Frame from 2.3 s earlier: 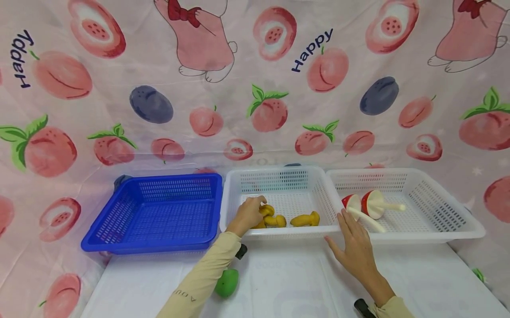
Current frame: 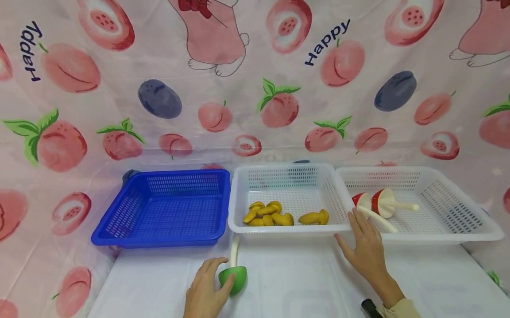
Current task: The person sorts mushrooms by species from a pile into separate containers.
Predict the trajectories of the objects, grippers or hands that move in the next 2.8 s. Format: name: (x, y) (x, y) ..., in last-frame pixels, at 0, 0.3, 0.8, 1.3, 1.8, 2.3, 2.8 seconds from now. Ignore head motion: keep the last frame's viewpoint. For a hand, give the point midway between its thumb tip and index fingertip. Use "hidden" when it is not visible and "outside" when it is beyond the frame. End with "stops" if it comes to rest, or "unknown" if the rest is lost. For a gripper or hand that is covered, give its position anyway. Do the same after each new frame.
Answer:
green-capped mushroom with white stem: (233, 274) (233, 273) (232, 279) (225, 286) (209, 266) (202, 231) (201, 216)
left hand: (234, 265) (238, 271) (236, 283) (226, 289) (210, 270) (203, 234) (201, 218)

